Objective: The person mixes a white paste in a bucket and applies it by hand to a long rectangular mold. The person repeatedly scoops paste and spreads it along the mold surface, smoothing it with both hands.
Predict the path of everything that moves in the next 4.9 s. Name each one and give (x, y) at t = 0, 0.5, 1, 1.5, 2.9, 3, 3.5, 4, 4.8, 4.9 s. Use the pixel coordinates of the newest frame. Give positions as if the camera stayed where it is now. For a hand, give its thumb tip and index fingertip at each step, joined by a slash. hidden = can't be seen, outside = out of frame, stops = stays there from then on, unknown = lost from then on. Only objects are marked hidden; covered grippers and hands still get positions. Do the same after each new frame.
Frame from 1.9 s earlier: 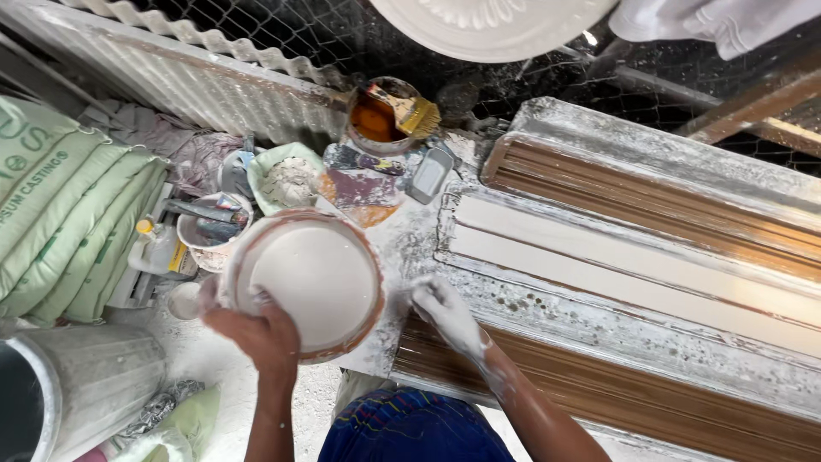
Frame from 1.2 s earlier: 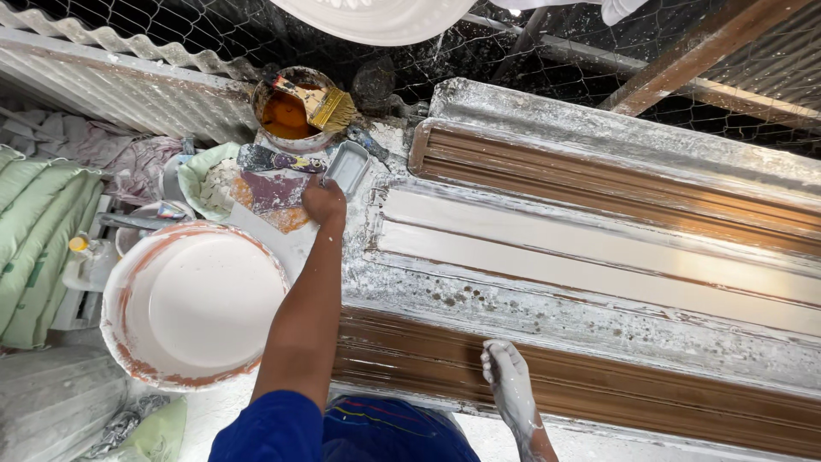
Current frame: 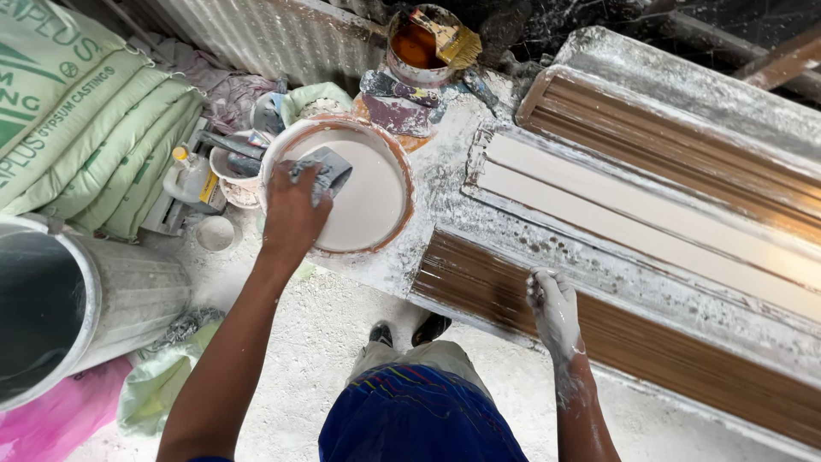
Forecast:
small gray plastic scoop: (326, 172) (320, 175) (309, 171) (294, 149) (376, 280) (382, 281) (496, 330) (666, 386) outside outside
left hand: (329, 198)/(317, 166) (323, 190)/(333, 168) (290, 162)/(293, 150) (261, 140)/(271, 130) (346, 276)/(346, 252) (352, 279)/(355, 254) (452, 310)/(458, 287) (602, 361)/(609, 338) outside outside
right hand: (541, 275)/(537, 273) (537, 320)/(532, 318) (520, 347)/(516, 345) (526, 339)/(523, 338) (568, 432)/(562, 427) (567, 446)/(561, 440) outside outside outside outside

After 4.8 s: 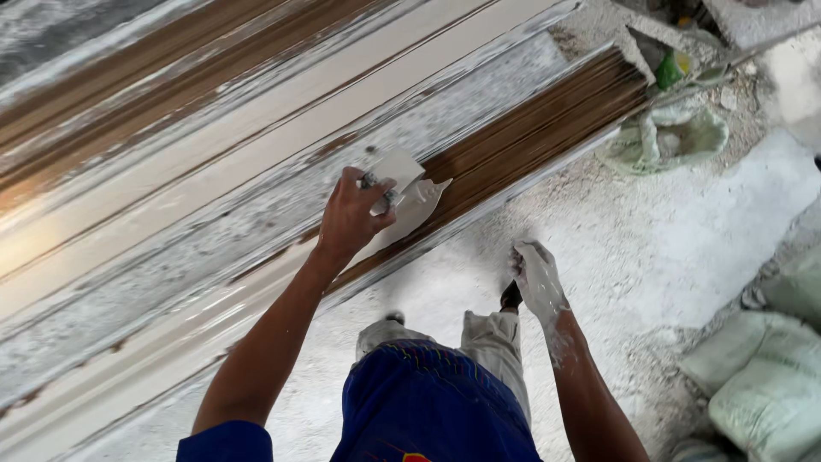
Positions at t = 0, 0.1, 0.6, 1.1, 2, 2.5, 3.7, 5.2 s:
small gray plastic scoop: (391, 176) (439, 155) (585, 70) (529, 97) (277, 216) (120, 293) outside hidden
left hand: (390, 214)/(390, 184) (431, 190)/(435, 158) (583, 104)/(592, 76) (543, 116)/(531, 97) (317, 231)/(291, 218) (168, 300)/(128, 294) outside (135, 291)/(106, 314)
right hand: (519, 245)/(515, 244) (554, 214)/(550, 213) (637, 87)/(618, 92) (615, 78)/(600, 87) (415, 132)/(405, 137) (237, 185)/(233, 195) outside (110, 292)/(88, 292)

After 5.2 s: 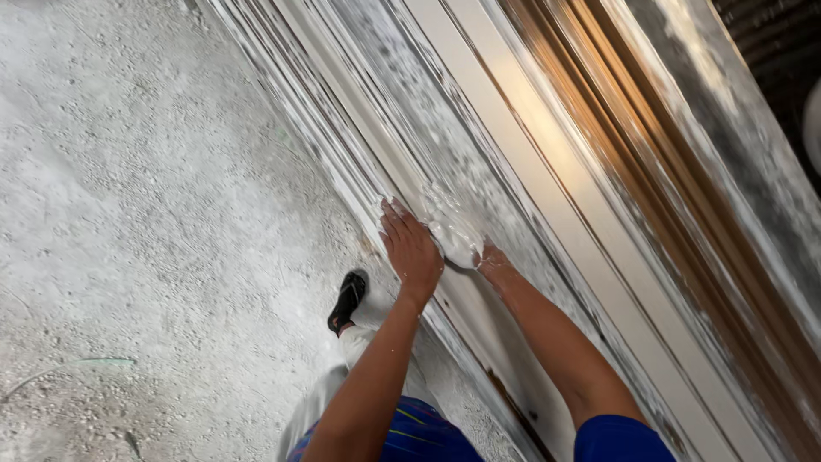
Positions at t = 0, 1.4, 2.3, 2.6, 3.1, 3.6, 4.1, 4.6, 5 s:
left hand: (423, 229)/(396, 203) outside outside outside outside (230, 455)/(240, 414) (187, 219)/(204, 206) (109, 28)/(130, 31) outside
right hand: (433, 224)/(424, 193) outside outside outside (539, 382)/(546, 370) (427, 210)/(432, 204) (365, 98)/(378, 102) outside outside

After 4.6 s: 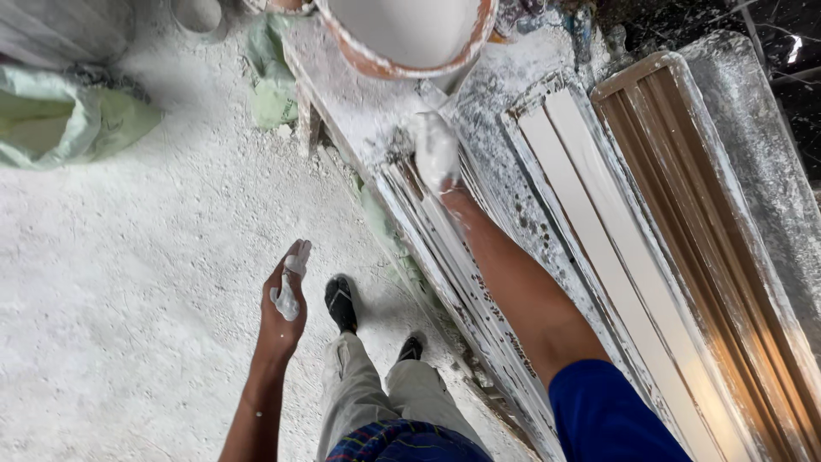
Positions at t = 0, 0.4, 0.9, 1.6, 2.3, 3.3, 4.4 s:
small gray plastic scoop: (440, 87) (440, 87) (482, 96) outside outside outside (459, 143)
left hand: (296, 264)/(301, 243) (403, 166)/(395, 146) (455, 115)/(441, 106) outside outside (364, 25)/(381, 26) (408, 142)/(433, 126)
right hand: (432, 114)/(415, 122) (490, 157)/(476, 169) (569, 311)/(549, 304) (508, 298)/(502, 289) (472, 319)/(466, 305) (437, 301)/(434, 284) (425, 383)/(425, 366)

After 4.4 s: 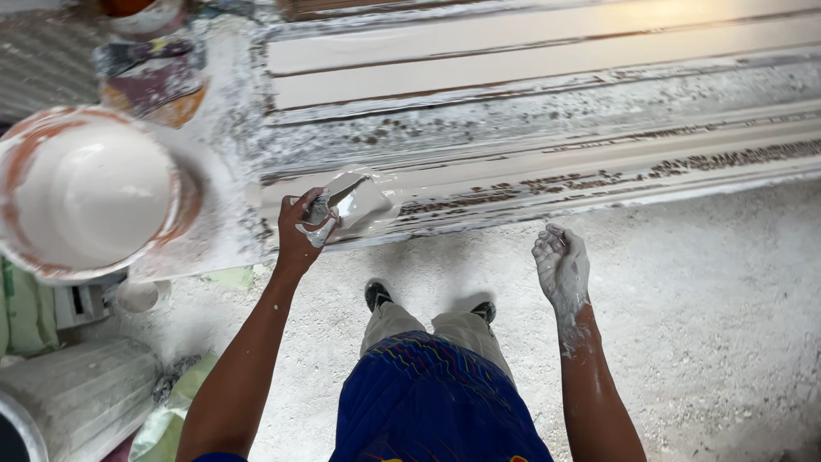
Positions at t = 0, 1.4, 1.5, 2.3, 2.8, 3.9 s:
small gray plastic scoop: (351, 203) outside outside outside outside outside
left hand: (335, 214)/(323, 188) outside outside outside outside outside/(814, 76)
right hand: (569, 230)/(552, 226) outside outside outside outside (768, 39)/(744, 56)

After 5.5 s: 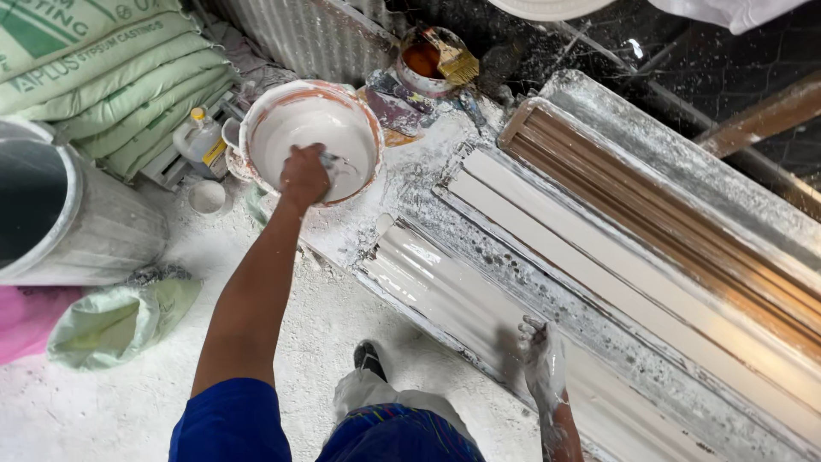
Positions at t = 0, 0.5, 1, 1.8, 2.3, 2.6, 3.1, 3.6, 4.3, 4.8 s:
small gray plastic scoop: (333, 169) (290, 122) (344, 207) (395, 263) (511, 349) (573, 374) (702, 458) outside outside outside
left hand: (332, 174)/(322, 155) (251, 124)/(251, 115) (320, 197)/(326, 188) (379, 259)/(392, 238) (504, 341)/(515, 323) (567, 367)/(579, 350) (681, 455)/(704, 442) outside outside outside
right hand: (555, 321)/(530, 321) (551, 349)/(529, 342) (544, 396)/(527, 387) (516, 441)/(498, 422) outside outside outside outside outside outside

